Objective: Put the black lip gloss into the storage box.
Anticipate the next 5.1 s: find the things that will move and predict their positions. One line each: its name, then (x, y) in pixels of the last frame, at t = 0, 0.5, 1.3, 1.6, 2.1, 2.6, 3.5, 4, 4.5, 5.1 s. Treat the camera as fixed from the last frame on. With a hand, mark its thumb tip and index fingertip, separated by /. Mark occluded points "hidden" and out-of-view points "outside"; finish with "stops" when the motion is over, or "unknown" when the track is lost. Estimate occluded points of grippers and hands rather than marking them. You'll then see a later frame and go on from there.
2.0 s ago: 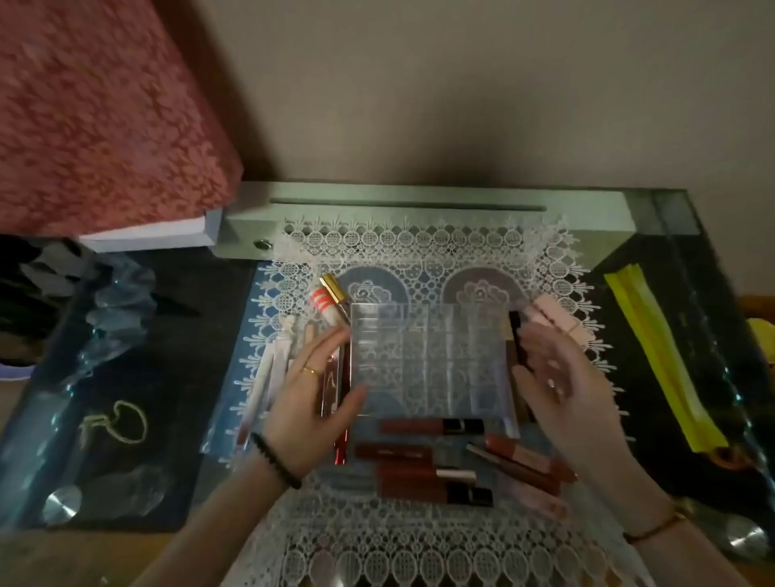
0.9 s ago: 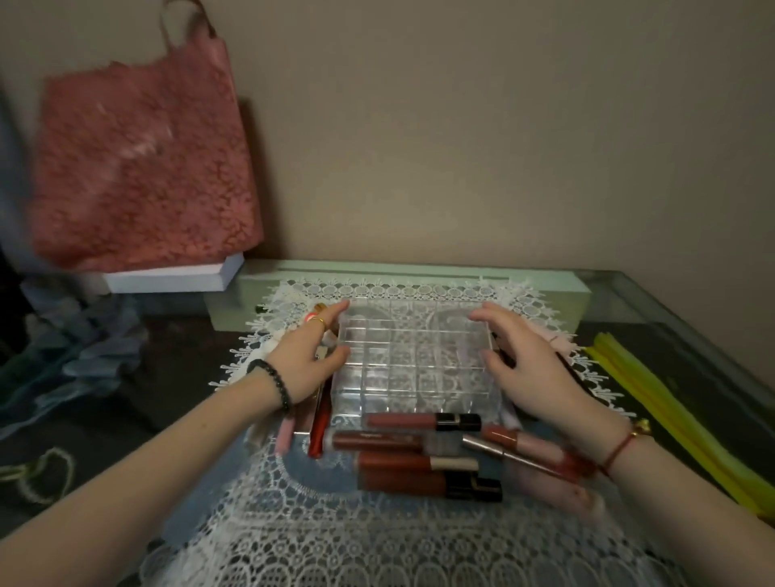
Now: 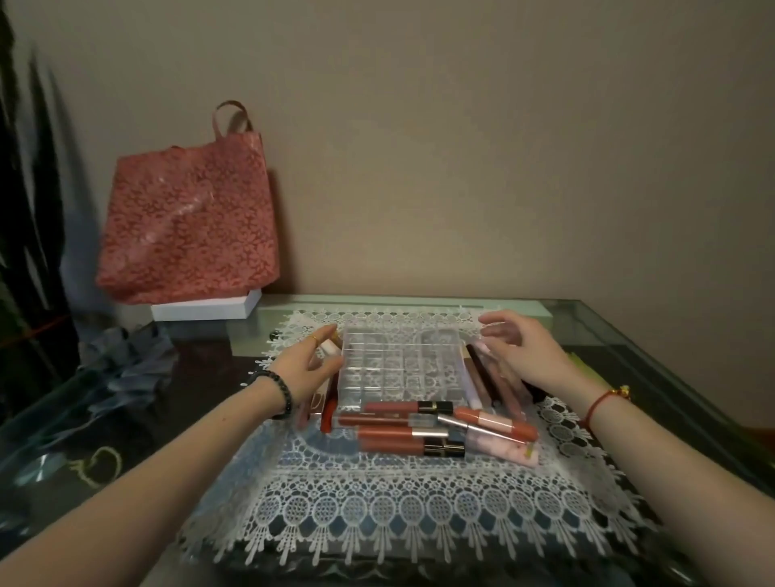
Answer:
black lip gloss: (482, 373) (482, 373) (482, 373) (490, 382) (487, 338) (416, 265) (355, 290) (353, 305) stops
left hand: (346, 354)/(336, 321) (348, 357)/(343, 330) (350, 356)/(343, 324) (350, 358)/(343, 325) (351, 359)/(343, 325) (368, 343)/(365, 313) (360, 304)/(358, 293) (359, 313)/(355, 304) stops
right hand: (483, 339)/(474, 319) (496, 361)/(492, 348) (472, 349)/(471, 347) (474, 358)/(477, 343) (483, 317)/(479, 304) (415, 245)/(419, 227) (350, 274)/(353, 257) (346, 286)/(349, 272) (348, 289)/(349, 273) (346, 293)/(349, 276)

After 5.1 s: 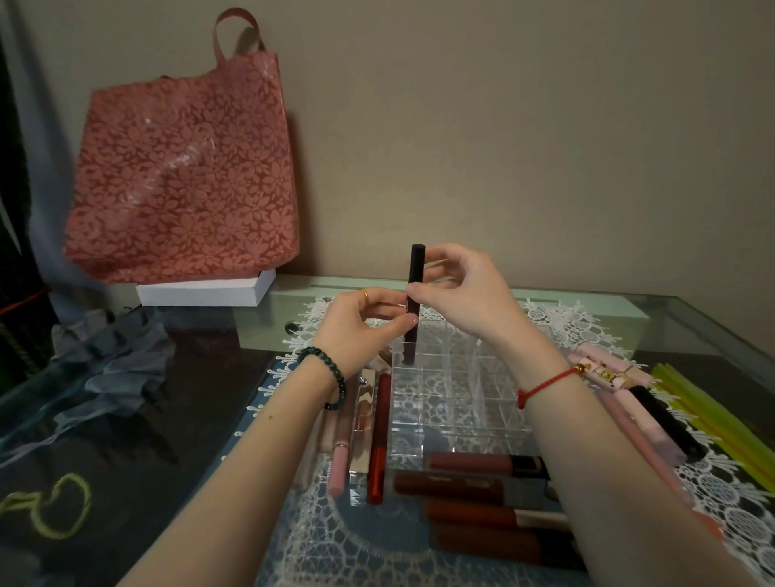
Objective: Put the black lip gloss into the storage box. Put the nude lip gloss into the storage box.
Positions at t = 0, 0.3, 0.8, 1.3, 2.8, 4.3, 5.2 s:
nude lip gloss: (591, 419) (591, 419) (591, 419) (591, 419) (614, 366) (441, 304) (437, 305)
left hand: (417, 315)/(415, 304) (415, 314)/(415, 296) (404, 337)/(388, 300) (409, 398)/(392, 348) (411, 400)/(403, 344) (431, 439)/(398, 336) (430, 440)/(397, 337)
right hand: (400, 285)/(408, 259) (397, 287)/(403, 257) (508, 274)/(512, 245) (599, 375)/(603, 344) (624, 369)/(632, 342) (427, 292)/(437, 269) (424, 301)/(438, 265)

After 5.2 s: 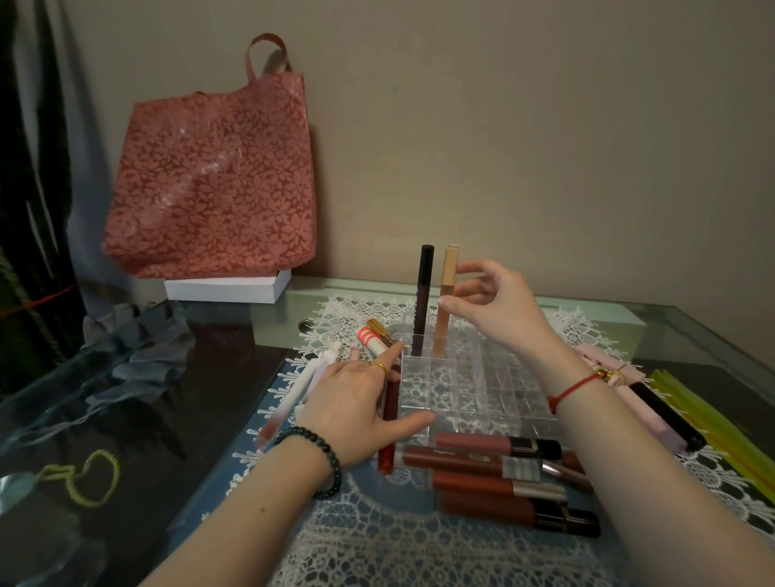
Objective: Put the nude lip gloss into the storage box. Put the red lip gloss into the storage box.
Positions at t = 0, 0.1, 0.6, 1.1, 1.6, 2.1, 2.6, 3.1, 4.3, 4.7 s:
red lip gloss: (390, 411) (390, 411) (390, 411) (390, 411) (388, 408) (388, 356) (462, 333) (510, 279) (469, 302) (469, 303)
left hand: (436, 417)/(407, 329) (437, 418)/(406, 329) (425, 454)/(394, 336) (415, 474)/(394, 423) (397, 444)/(387, 429) (389, 309)/(385, 302) (456, 252)/(468, 248) (441, 343)/(418, 295) (438, 437)/(403, 346) (439, 438)/(402, 347)
right hand: (433, 296)/(446, 264) (437, 288)/(453, 252) (489, 335)/(500, 288) (495, 380)/(491, 348) (494, 394)/(487, 363) (497, 393)/(492, 364) (458, 356)/(462, 315) (495, 292)/(505, 267) (461, 311)/(468, 272) (461, 318)/(469, 271)

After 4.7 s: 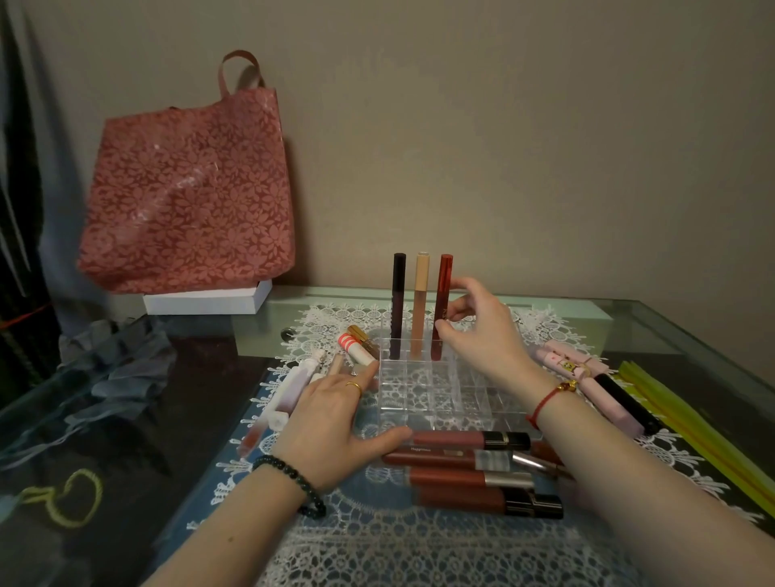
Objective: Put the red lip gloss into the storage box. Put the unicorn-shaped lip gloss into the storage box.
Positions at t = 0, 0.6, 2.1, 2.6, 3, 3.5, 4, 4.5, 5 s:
unicorn-shaped lip gloss: (292, 387) hidden hidden (315, 339) (416, 328) (480, 346) (505, 268) (474, 282) (468, 304)
left hand: (414, 436)/(380, 351) (368, 372)/(343, 319) (308, 373)/(333, 355) (322, 350)/(325, 337) (417, 335)/(404, 297) (482, 361)/(466, 320) (423, 412)/(384, 337) (417, 422)/(381, 340) (415, 421)/(380, 344)
right hand: (435, 321)/(441, 276) (447, 345)/(447, 295) (456, 385)/(447, 349) (451, 387)/(445, 352) (435, 393)/(440, 343) (451, 377)/(456, 354) (480, 286)/(489, 269) (457, 297)/(464, 272) (456, 318)/(461, 288)

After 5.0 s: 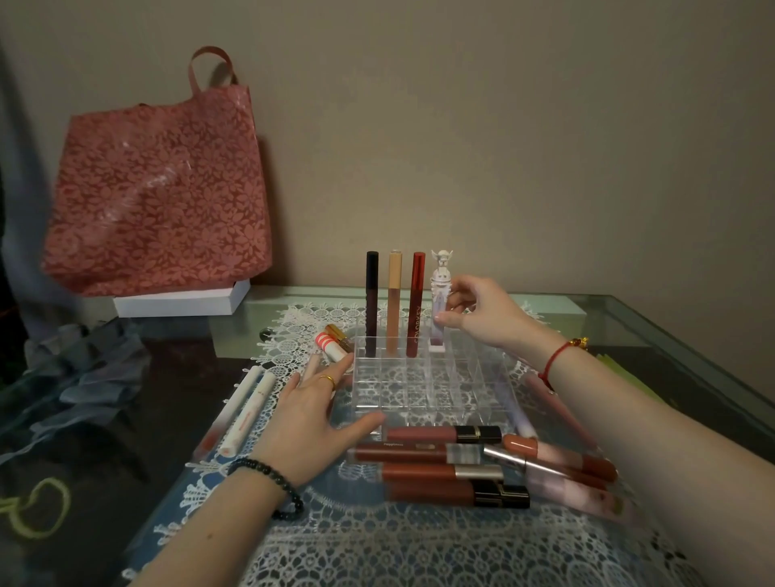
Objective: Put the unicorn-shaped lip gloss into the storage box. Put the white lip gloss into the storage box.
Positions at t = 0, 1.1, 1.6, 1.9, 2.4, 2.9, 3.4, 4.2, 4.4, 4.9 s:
white lip gloss with pink gradient base: (228, 414) (228, 414) (234, 399) (230, 392) (353, 353) (422, 369) (486, 273) (465, 310) stops
left hand: (386, 418)/(354, 342) (327, 355)/(315, 318) (237, 390)/(235, 375) (232, 384)/(233, 368) (349, 371)/(357, 344) (412, 396)/(412, 368) (400, 423)/(355, 340) (398, 429)/(358, 343) (401, 430)/(360, 343) (391, 411)/(357, 344)
right hand: (430, 315)/(435, 286) (468, 331)/(473, 298) (466, 359)/(464, 326) (465, 360)/(462, 330) (420, 371)/(418, 333) (419, 363)/(425, 336) (484, 255)/(491, 234) (460, 294)/(465, 273) (457, 298)/(463, 275) (479, 285)/(488, 255)

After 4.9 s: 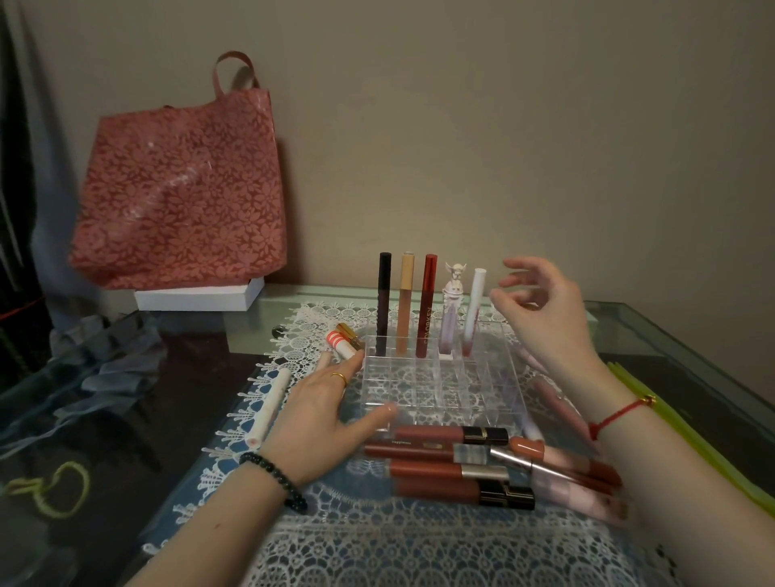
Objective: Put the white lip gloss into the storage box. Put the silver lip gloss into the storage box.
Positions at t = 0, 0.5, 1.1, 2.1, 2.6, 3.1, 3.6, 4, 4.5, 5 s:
silver lip gloss: (328, 410) (328, 410) (333, 396) (448, 295) (508, 279) (516, 281) (502, 310) stops
left hand: (401, 407)/(368, 342) (348, 405)/(350, 369) (341, 392)/(348, 363) (425, 269)/(420, 216) (426, 286)/(423, 245) (400, 393)/(370, 327) (400, 402)/(369, 337) (400, 401)/(369, 338) (398, 401)/(368, 337) (399, 407)/(371, 340)
right hand: (490, 287)/(499, 258) (394, 347)/(392, 314) (394, 378)/(393, 349) (435, 306)/(432, 282) (485, 286)/(486, 272) (505, 281)/(510, 269) (494, 317)/(493, 296) (492, 318)/(496, 291) (522, 307)/(524, 275) (562, 374)/(565, 343)

